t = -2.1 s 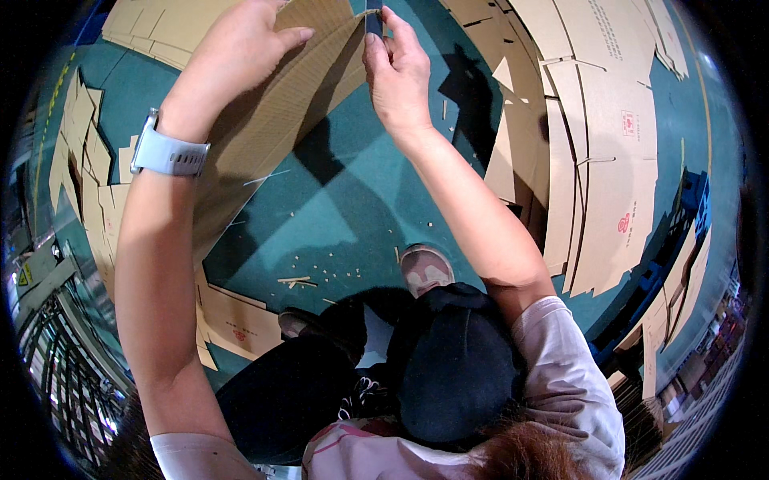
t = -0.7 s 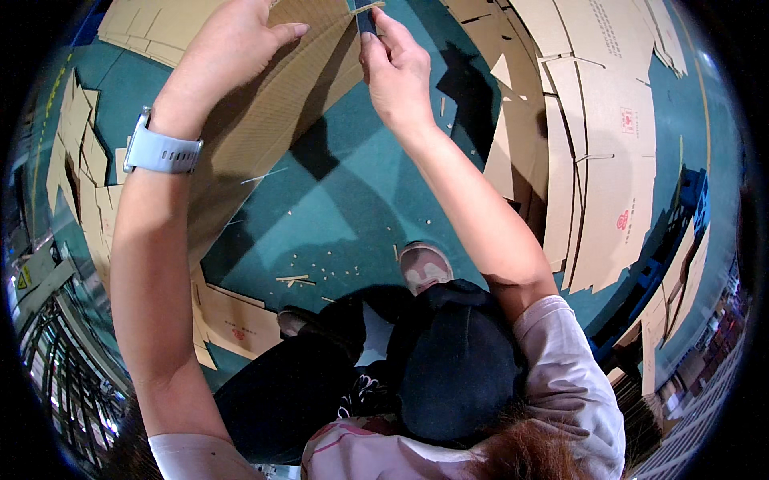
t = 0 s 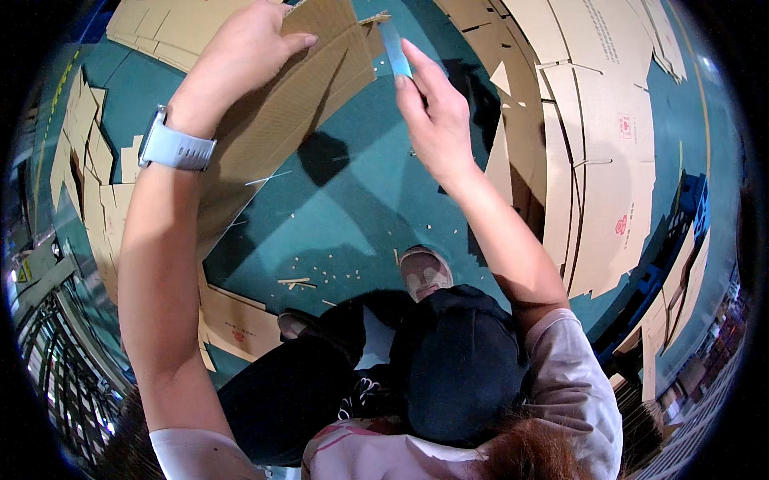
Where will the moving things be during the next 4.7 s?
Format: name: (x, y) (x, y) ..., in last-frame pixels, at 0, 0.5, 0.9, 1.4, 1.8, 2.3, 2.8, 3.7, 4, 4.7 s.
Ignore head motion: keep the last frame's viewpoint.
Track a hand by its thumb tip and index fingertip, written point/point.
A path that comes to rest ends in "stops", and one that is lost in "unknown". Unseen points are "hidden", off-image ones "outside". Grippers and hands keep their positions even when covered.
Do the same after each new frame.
large slotted cardboard sheet: (267, 126) (261, 132) (259, 138) (253, 142) (260, 143) (221, 151) (216, 161) (229, 151) (233, 151) (237, 150)
flat metal blade: (394, 50) (361, 28) (367, 34) (377, 169) (377, 169) (371, 161) (364, 181) (199, 144) (195, 144) (191, 156)
left hand: (309, 37)/(299, 25) (315, 40)/(295, 32) (320, 39)/(300, 31) (319, 45)/(300, 34) (327, 44)/(307, 32) (162, 201)/(156, 201) (196, 123)/(192, 115) (233, 60)/(231, 52) (241, 56)/(238, 56) (244, 59)/(237, 64)
right hand: (397, 82)/(402, 46) (387, 62)/(376, 32) (394, 80)/(382, 44) (393, 59)/(386, 30) (393, 13)/(390, 9) (393, 173)/(392, 157) (392, 184)/(397, 176) (308, 87)/(310, 84) (283, 84)/(289, 78) (302, 87)/(302, 78)

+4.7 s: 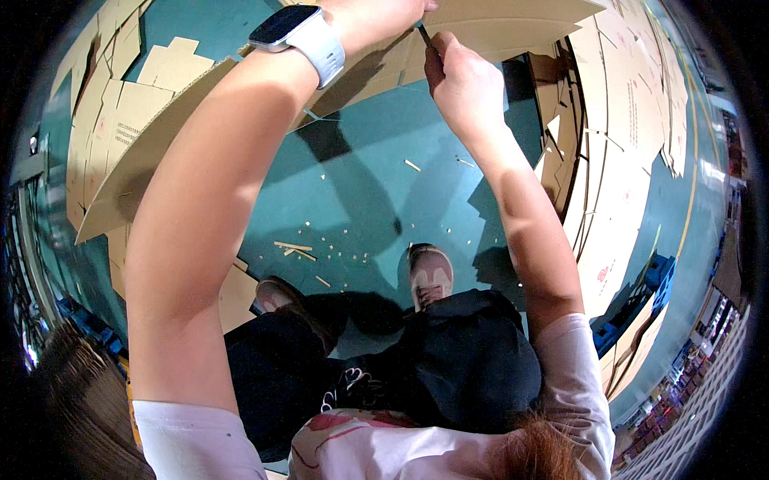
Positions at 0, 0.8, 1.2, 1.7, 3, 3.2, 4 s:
large slotted cardboard sheet: (354, 74) (351, 71) (267, 90) (238, 123) (260, 122) (261, 121) (152, 150)
flat metal blade: (425, 36) (431, 64) (249, 106) (211, 109) (232, 112) (240, 113) (109, 227)
left hand: (427, 5)/(410, 4) (425, 6)/(409, 7) (270, 40)/(255, 40) (266, 44)/(257, 46) (278, 39)/(270, 38) (276, 38)/(267, 43) (130, 131)/(133, 131)
right hand: (435, 57)/(439, 51) (446, 85)/(455, 83) (334, 99)/(340, 90) (303, 86)/(309, 74) (308, 92)/(312, 82) (316, 101)/(320, 92) (165, 192)/(164, 185)

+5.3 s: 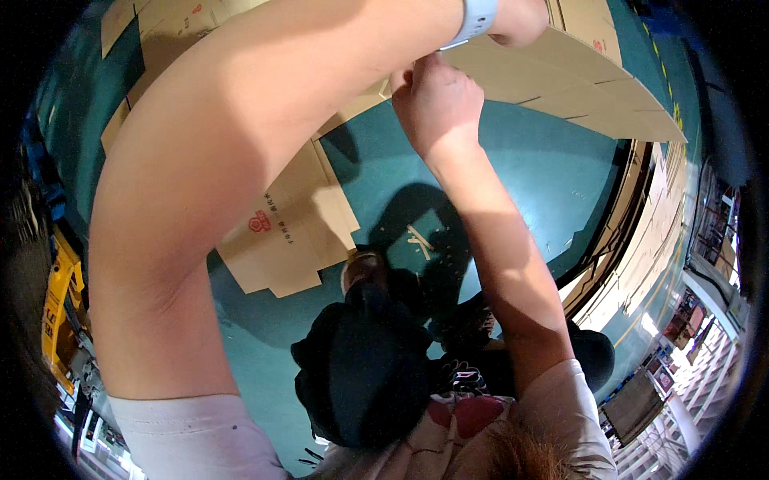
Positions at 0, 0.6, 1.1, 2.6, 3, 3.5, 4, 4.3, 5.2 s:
large slotted cardboard sheet: (493, 72) (467, 71) (468, 62) (442, 54) (452, 50) (450, 55) (447, 52) (446, 52) (466, 58)
flat metal blade: hidden (411, 82) hidden (431, 188) stops
left hand: (481, 32)/(486, 26) (492, 31)/(493, 23) (490, 27)/(491, 19) (443, 25)/(390, 53) (451, 31)/(387, 53) (442, 43)/(389, 45) (439, 42)/(399, 45) (438, 37)/(397, 44) (426, 50)/(409, 44)
right hand: (401, 71)/(416, 63) (402, 93)/(413, 83) (404, 76)/(418, 67) (396, 64)/(386, 74) (397, 59)/(387, 69) (398, 58)/(387, 68) (402, 58)/(387, 68) (401, 56)/(386, 67) (386, 55)/(381, 64)

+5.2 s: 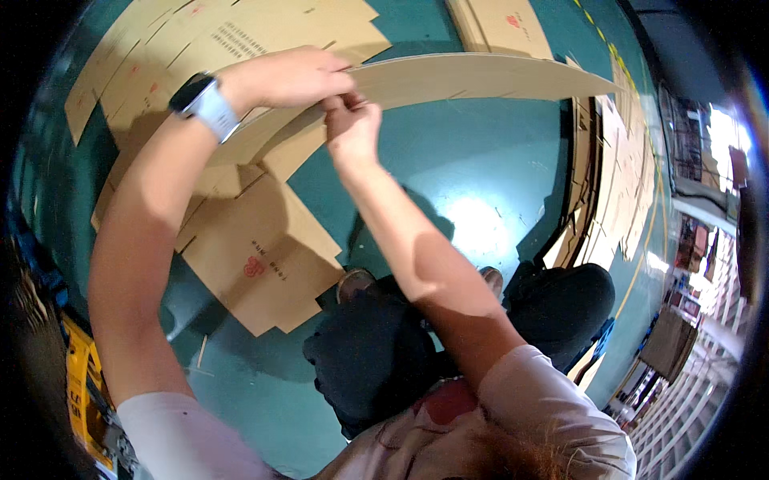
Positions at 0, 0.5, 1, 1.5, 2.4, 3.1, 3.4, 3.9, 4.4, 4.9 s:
large slotted cardboard sheet: (384, 82) (420, 94) (458, 99) (485, 93) (475, 87) (460, 81) (468, 87) (467, 89) (497, 108) (491, 103)
left hand: (351, 86)/(340, 83) (333, 98)/(318, 88) (506, 91)/(492, 80) (519, 78)/(509, 67) (507, 70)/(505, 62) (505, 72)/(501, 70) (512, 75)/(501, 71) (509, 75)/(491, 75) (530, 107)/(515, 94) (519, 93)/(504, 89)
right hand: (327, 96)/(325, 104) (366, 148)/(368, 149) (486, 90)/(481, 92) (490, 88)/(486, 88) (485, 79)/(480, 85) (488, 73)/(479, 76) (484, 74)/(479, 76) (484, 93)/(494, 94) (507, 108)/(507, 104) (506, 104)/(506, 102)

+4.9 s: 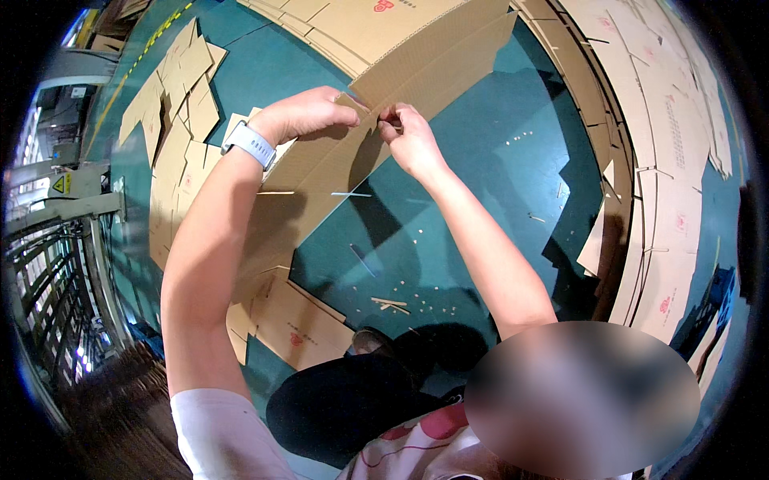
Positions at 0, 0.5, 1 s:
left hand: (352, 123)/(357, 121) (354, 119)/(359, 119) (356, 115)/(366, 104)

